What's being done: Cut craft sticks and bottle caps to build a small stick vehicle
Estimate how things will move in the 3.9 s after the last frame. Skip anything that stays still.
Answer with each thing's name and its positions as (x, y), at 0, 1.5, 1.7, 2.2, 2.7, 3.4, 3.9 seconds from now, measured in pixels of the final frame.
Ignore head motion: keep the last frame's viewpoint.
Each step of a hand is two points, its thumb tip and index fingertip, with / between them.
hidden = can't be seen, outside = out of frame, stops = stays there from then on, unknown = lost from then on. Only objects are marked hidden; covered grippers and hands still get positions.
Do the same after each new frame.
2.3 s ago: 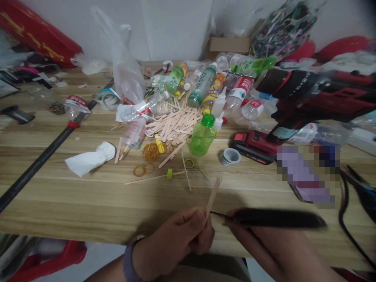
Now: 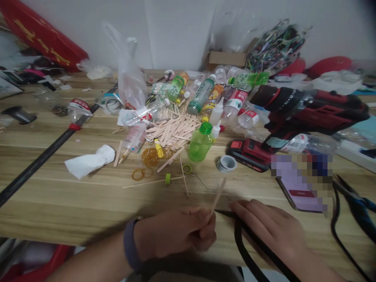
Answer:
black scissors: (258, 247) (242, 227) (264, 238) (276, 210) (261, 234) (245, 239) (235, 229)
wooden craft stick: (216, 203) (226, 200) (220, 194) (206, 192) (210, 188) (208, 194) (207, 188)
left hand: (213, 204)/(201, 232) (221, 201)/(205, 230) (219, 201)/(206, 229) (203, 198)/(208, 203) (201, 203)/(211, 210) (202, 205)/(208, 211) (193, 205)/(204, 206)
right hand: (245, 218)/(227, 211) (222, 211)/(231, 239) (239, 208)/(228, 206) (234, 216)/(229, 220) (235, 216)/(226, 206) (244, 217)/(225, 204) (237, 209)/(223, 203)

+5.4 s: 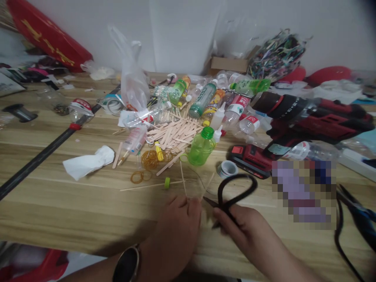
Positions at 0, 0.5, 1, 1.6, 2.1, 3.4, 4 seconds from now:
black scissors: (229, 204) (239, 205) (232, 213) (232, 234) (241, 243) (252, 214) (232, 211)
wooden craft stick: (205, 191) (205, 193) (208, 197) (219, 203) (209, 197) (210, 200) (205, 196)
left hand: (187, 212)/(199, 212) (189, 213)/(200, 213) (189, 219)/(201, 213) (198, 218)/(206, 204) (197, 216)/(202, 227) (195, 216)/(203, 217) (190, 213)/(197, 210)
right hand: (218, 207)/(217, 223) (221, 210)/(216, 220) (217, 213)/(221, 235) (222, 221)/(228, 255) (231, 224)/(220, 211) (219, 222)/(215, 230) (211, 216)/(216, 232)

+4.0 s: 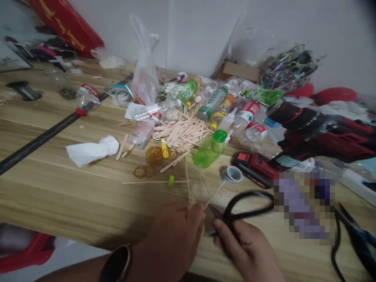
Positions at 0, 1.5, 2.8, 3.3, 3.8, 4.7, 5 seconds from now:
black scissors: (236, 217) (239, 219) (239, 252) (269, 248) (247, 229) (248, 233) (287, 238)
wooden craft stick: (211, 199) (212, 205) (212, 205) (220, 205) (226, 208) (215, 187) (216, 197)
left hand: (195, 214)/(201, 213) (194, 220)/(199, 216) (203, 219)/(206, 229) (208, 219)/(209, 225) (210, 223)/(216, 221) (209, 198)/(210, 224) (214, 208)/(219, 213)
right hand: (215, 220)/(217, 237) (220, 227)/(216, 241) (229, 233)/(218, 223) (232, 232)/(224, 233) (230, 232)/(222, 241) (231, 229)/(225, 251) (234, 238)/(230, 253)

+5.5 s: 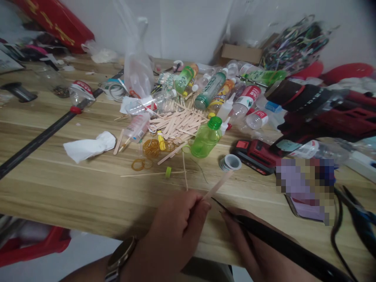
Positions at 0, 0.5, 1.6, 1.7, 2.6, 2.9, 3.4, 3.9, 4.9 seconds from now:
black scissors: (276, 241) (259, 248) (232, 217) (251, 210) (234, 216) (235, 212) (235, 207) (244, 229) (232, 219)
wooden craft stick: (213, 190) (213, 193) (217, 189) (215, 190) (215, 189) (213, 188) (211, 189) (210, 190) (222, 191)
left hand: (205, 200)/(203, 221) (204, 202)/(204, 219) (202, 205)/(209, 200) (198, 202)/(206, 204) (199, 204)/(206, 200) (197, 202)/(204, 202) (197, 200)/(203, 200) (201, 195)/(197, 209) (204, 205)/(207, 196)
right hand: (233, 225)/(222, 217) (237, 227)/(226, 215) (218, 208)/(216, 233) (223, 210)/(219, 217) (217, 207)/(215, 224) (218, 204)/(217, 224) (218, 204)/(219, 225) (223, 213)/(213, 210) (219, 215)/(215, 240)

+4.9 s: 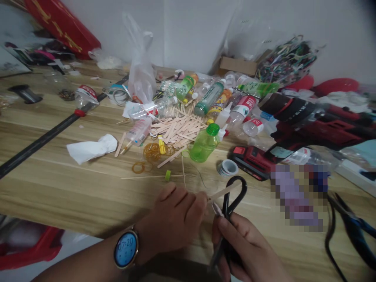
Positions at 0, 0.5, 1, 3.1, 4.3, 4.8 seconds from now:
black scissors: (228, 221) (252, 218) (234, 220) hidden (253, 225) (257, 229)
wooden craft stick: (219, 193) (215, 191) (212, 196) (210, 194) (211, 200) (205, 208)
left hand: (202, 206)/(205, 198) (197, 203)/(204, 204) (203, 204)/(205, 196) (193, 206)/(199, 206) (194, 210)/(196, 222) (205, 216)/(199, 245)
right hand: (216, 216)/(212, 243) (215, 213)/(210, 221) (215, 212)/(214, 253) unknown

